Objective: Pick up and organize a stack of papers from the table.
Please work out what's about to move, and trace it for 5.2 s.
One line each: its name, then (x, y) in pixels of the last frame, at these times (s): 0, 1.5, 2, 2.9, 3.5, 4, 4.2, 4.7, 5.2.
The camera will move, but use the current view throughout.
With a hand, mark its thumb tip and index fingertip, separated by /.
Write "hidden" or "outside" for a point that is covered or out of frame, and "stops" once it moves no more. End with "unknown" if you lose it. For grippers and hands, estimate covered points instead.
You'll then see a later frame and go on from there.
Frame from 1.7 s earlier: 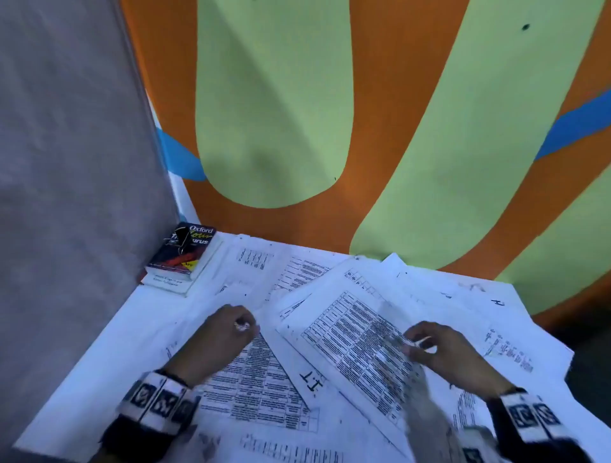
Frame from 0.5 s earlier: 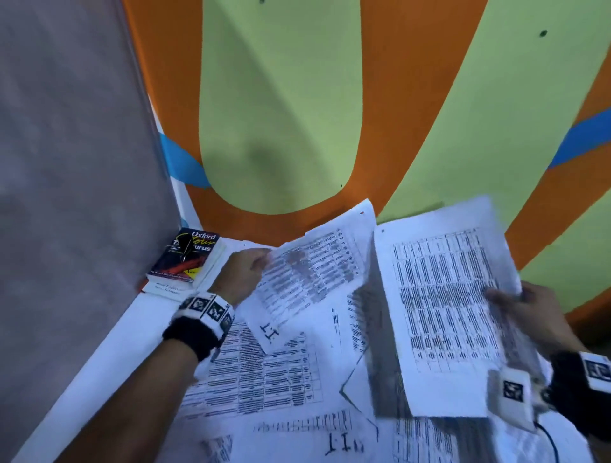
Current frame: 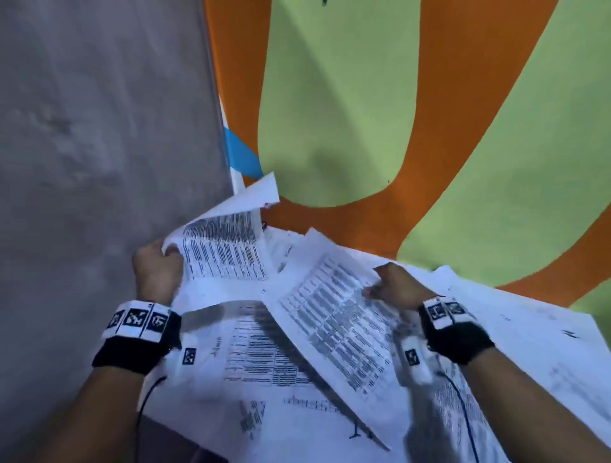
stack of printed papers: (336, 325) (352, 302) (399, 229) (361, 200) (369, 201) (379, 215) (364, 254) (368, 250) (364, 256)
printed sheet marked IT: (224, 248) (231, 246) (277, 253) hidden hidden hidden hidden hidden hidden
left hand: (170, 244)/(173, 249) (189, 266)/(196, 268) (252, 270)/(263, 265) (295, 228)/(289, 216) (320, 220)/(303, 197) (330, 220)/(308, 192) (336, 231)/(304, 202) (336, 235)/(320, 222) (317, 247)/(323, 245)
right hand: (362, 292)/(374, 295) (373, 304)/(386, 303) (441, 234)/(434, 236) (389, 238)/(424, 234) (403, 234)/(433, 200) (410, 230)/(431, 207) (411, 237)/(436, 212) (409, 253)/(421, 232) (411, 257)/(418, 265)

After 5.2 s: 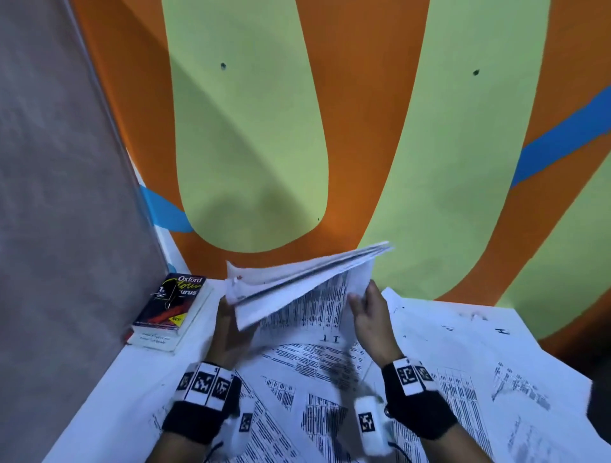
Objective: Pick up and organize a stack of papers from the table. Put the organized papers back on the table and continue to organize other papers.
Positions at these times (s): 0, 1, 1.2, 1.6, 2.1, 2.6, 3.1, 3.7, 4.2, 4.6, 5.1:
stack of printed papers: (304, 301) (296, 289) (296, 286) (317, 304) (363, 361) (377, 304) (363, 301) (235, 235) (179, 223) (157, 223) (152, 224)
few printed table sheets: (449, 406) (437, 410) (447, 402) (453, 352) (390, 374) hidden hidden hidden hidden hidden hidden
few printed table sheets: hidden (344, 360) (344, 360) (344, 360) (344, 360) (344, 360) (344, 360) (344, 360) (294, 349) (297, 346) (292, 329)
left hand: (254, 300)/(260, 297) (273, 285)/(266, 291) (274, 284)/(269, 283) (298, 277)/(283, 301) (322, 292)/(337, 314) (354, 297)/(340, 290) (341, 305)/(330, 317) (213, 246)/(203, 267) (158, 234)/(153, 240) (138, 234)/(133, 241) (133, 236)/(125, 237)
right hand: (349, 292)/(356, 300) (480, 398)/(488, 407) (497, 377)/(515, 402) (520, 301)/(507, 293) (418, 335)/(416, 334) (417, 301)/(433, 297) (391, 336)/(431, 312) outside/(260, 417) (335, 308)/(335, 311) (334, 323)/(335, 315) (339, 303)/(328, 291)

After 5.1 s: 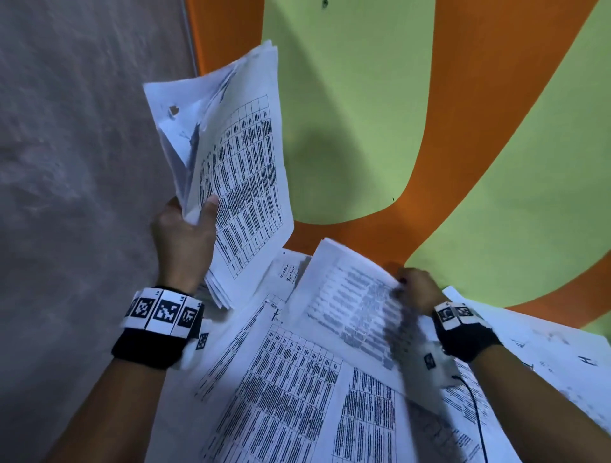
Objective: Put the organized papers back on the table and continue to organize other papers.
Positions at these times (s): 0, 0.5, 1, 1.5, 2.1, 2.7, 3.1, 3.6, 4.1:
stack of printed papers: (232, 181) (209, 190) (203, 208) (234, 230) (378, 305) (403, 295) (402, 296) (396, 293) (318, 205)
few printed table sheets: (358, 315) (351, 323) (286, 369) (399, 315) (423, 282) hidden hidden hidden hidden
printed sheets marked H-R: hidden hidden hidden hidden hidden (361, 405) (361, 405) (361, 405) (349, 397)
left hand: (213, 191)/(206, 191) (193, 198)/(184, 201) (181, 223)/(174, 221) (209, 234)/(196, 270) (322, 246)/(310, 286) (375, 279)/(342, 272) (376, 273)/(359, 252) (377, 272)/(342, 285) (296, 215)/(281, 253)
right hand: (400, 293)/(388, 278) (393, 334)/(396, 350) (324, 370)/(336, 370) (430, 315)/(430, 274) (456, 294)/(450, 287) (456, 283)/(493, 250) (453, 281)/(475, 250) (429, 294)/(454, 267) (346, 400)/(393, 341)

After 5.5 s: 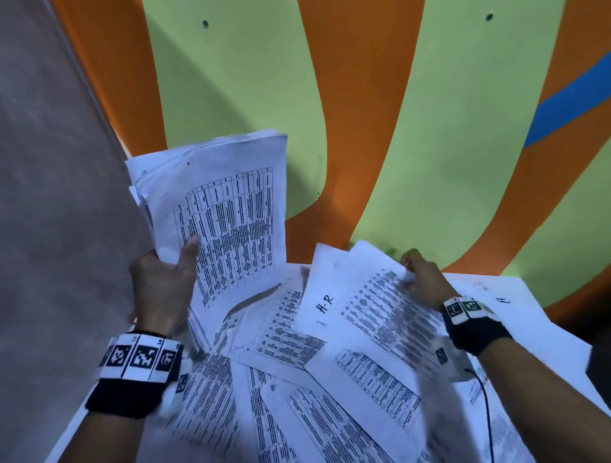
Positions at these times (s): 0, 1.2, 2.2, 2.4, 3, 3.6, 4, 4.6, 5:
stack of printed papers: (220, 234) (212, 232) (152, 232) (154, 230) (160, 237) (189, 235) (286, 286) (330, 287) (338, 263)
printed sheets marked H-R: (382, 320) (358, 360) (297, 321) (296, 345) (283, 384) (300, 272) (301, 290) hidden hidden
left hand: (199, 235)/(188, 272) (185, 233)/(182, 266) (132, 241)/(135, 266) (139, 240)/(131, 257) (138, 244)/(138, 265) (191, 237)/(168, 257) (246, 246)/(257, 251) (301, 265)/(277, 259) (292, 236)/(266, 211)
right hand: (406, 285)/(401, 270) (363, 300)/(344, 288) (327, 281)/(313, 264) (326, 288)/(321, 280) (313, 327)/(316, 322) (343, 239)/(366, 257) (340, 267)/(340, 261) (368, 267)/(392, 232) (395, 236)/(407, 214)

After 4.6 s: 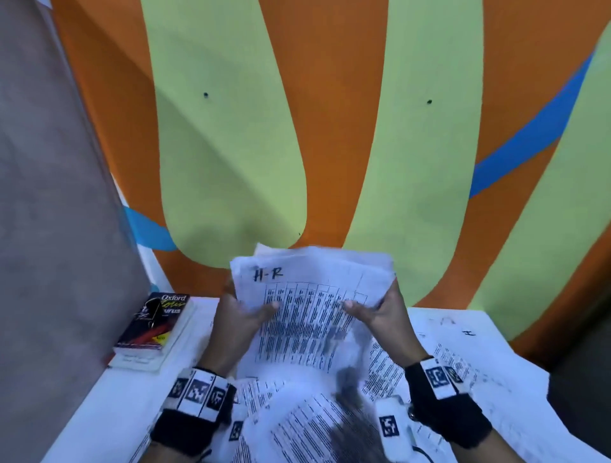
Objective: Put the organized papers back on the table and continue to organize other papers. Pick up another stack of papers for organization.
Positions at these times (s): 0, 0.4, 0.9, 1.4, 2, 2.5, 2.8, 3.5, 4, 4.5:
stack of printed papers: (310, 320) (317, 296) (323, 321) (324, 314) (296, 276) (320, 264) (354, 270) (338, 281) (353, 289) (372, 298)
few printed table sheets: (450, 382) (450, 382) (450, 382) (450, 382) (450, 382) (432, 425) outside (563, 420) (600, 425) outside
left hand: (284, 299)/(262, 294) (276, 272)/(253, 250) (284, 292)/(266, 268) (300, 322)/(279, 307) (278, 292)/(257, 319) (304, 276)/(278, 303) (335, 282)/(309, 308) (323, 291)/(304, 320) (337, 294)/(316, 320) (359, 300)/(340, 326)
right hand: (344, 300)/(365, 268) (366, 271)/(376, 252) (366, 306)/(373, 283) (364, 329)/(369, 324) (344, 413)/(354, 389) (491, 409)/(499, 428) outside outside outside outside

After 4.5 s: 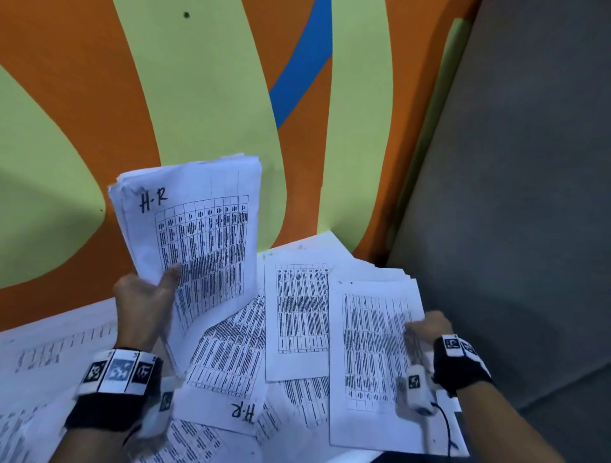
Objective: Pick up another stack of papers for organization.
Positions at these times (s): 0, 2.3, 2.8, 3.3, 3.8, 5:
stack of printed papers: (196, 256) (215, 293) (242, 315) (234, 277) (225, 288) (179, 261)
few printed table sheets: (377, 348) (270, 293) (228, 322) hidden hidden hidden
printed table sheet: hidden hidden hidden (343, 299) (343, 299) (330, 314)
left hand: (181, 263)/(163, 298) (196, 272)/(193, 255) (151, 267)/(192, 261) (192, 274)/(156, 252) (176, 261)/(139, 242) (159, 269)/(135, 300)
right hand: (408, 330)/(414, 332) (299, 268)/(302, 266) (290, 277)/(284, 271) (270, 259)/(293, 235) (268, 246)/(276, 238) (341, 300)/(373, 285)

